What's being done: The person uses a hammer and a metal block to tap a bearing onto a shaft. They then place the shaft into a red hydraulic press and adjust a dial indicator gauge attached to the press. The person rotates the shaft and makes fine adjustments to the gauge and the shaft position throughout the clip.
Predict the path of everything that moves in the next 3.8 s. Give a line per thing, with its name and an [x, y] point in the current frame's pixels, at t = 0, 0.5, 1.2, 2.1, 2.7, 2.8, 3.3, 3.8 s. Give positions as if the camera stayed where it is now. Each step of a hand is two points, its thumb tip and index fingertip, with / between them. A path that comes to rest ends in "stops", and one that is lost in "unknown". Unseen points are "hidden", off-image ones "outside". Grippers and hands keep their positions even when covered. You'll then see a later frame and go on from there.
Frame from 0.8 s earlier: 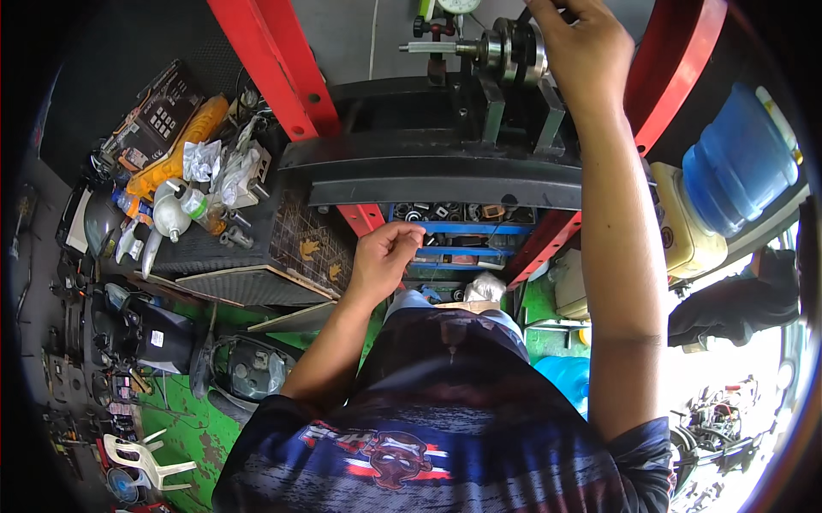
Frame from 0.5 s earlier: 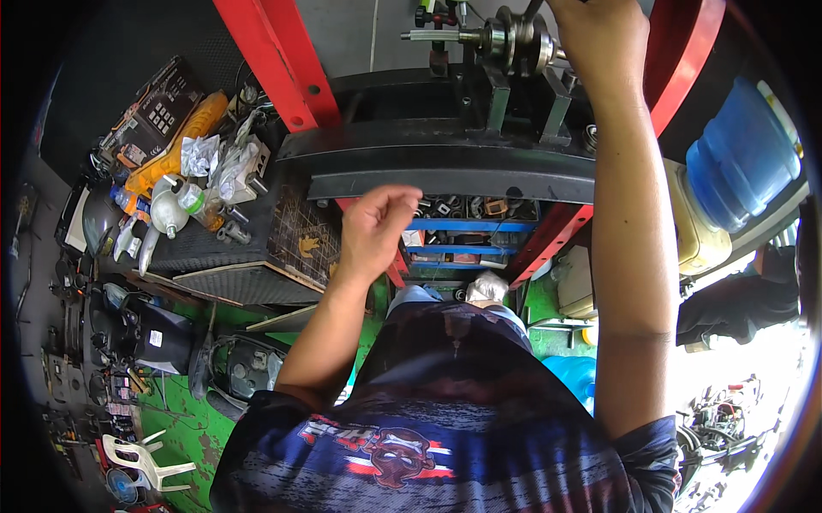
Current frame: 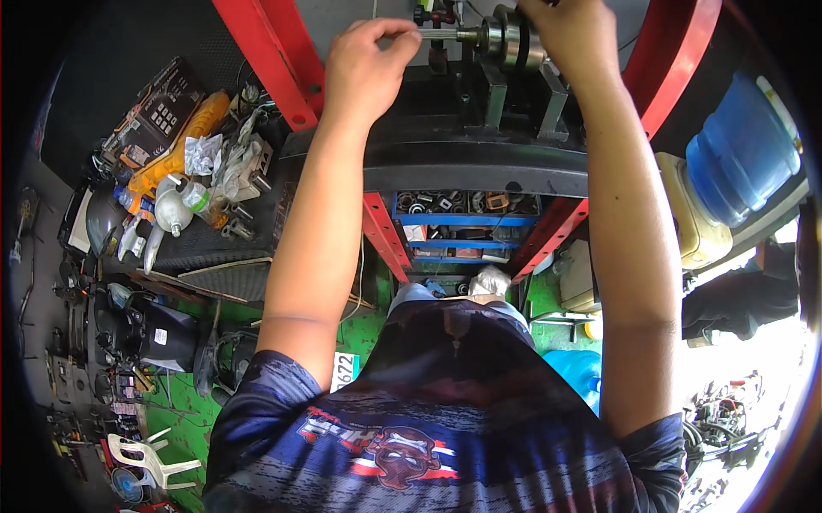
left hand: [413, 35]/[405, 27] [463, 35]/[455, 38] [461, 39]/[454, 44] [457, 40]/[451, 41] [458, 41]/[451, 42] [457, 42]/[451, 41] [454, 43]/[450, 43] [442, 33]/[441, 33]
right hand: outside [517, 17]/[522, 1] [524, 11]/outside [524, 4]/outside stops

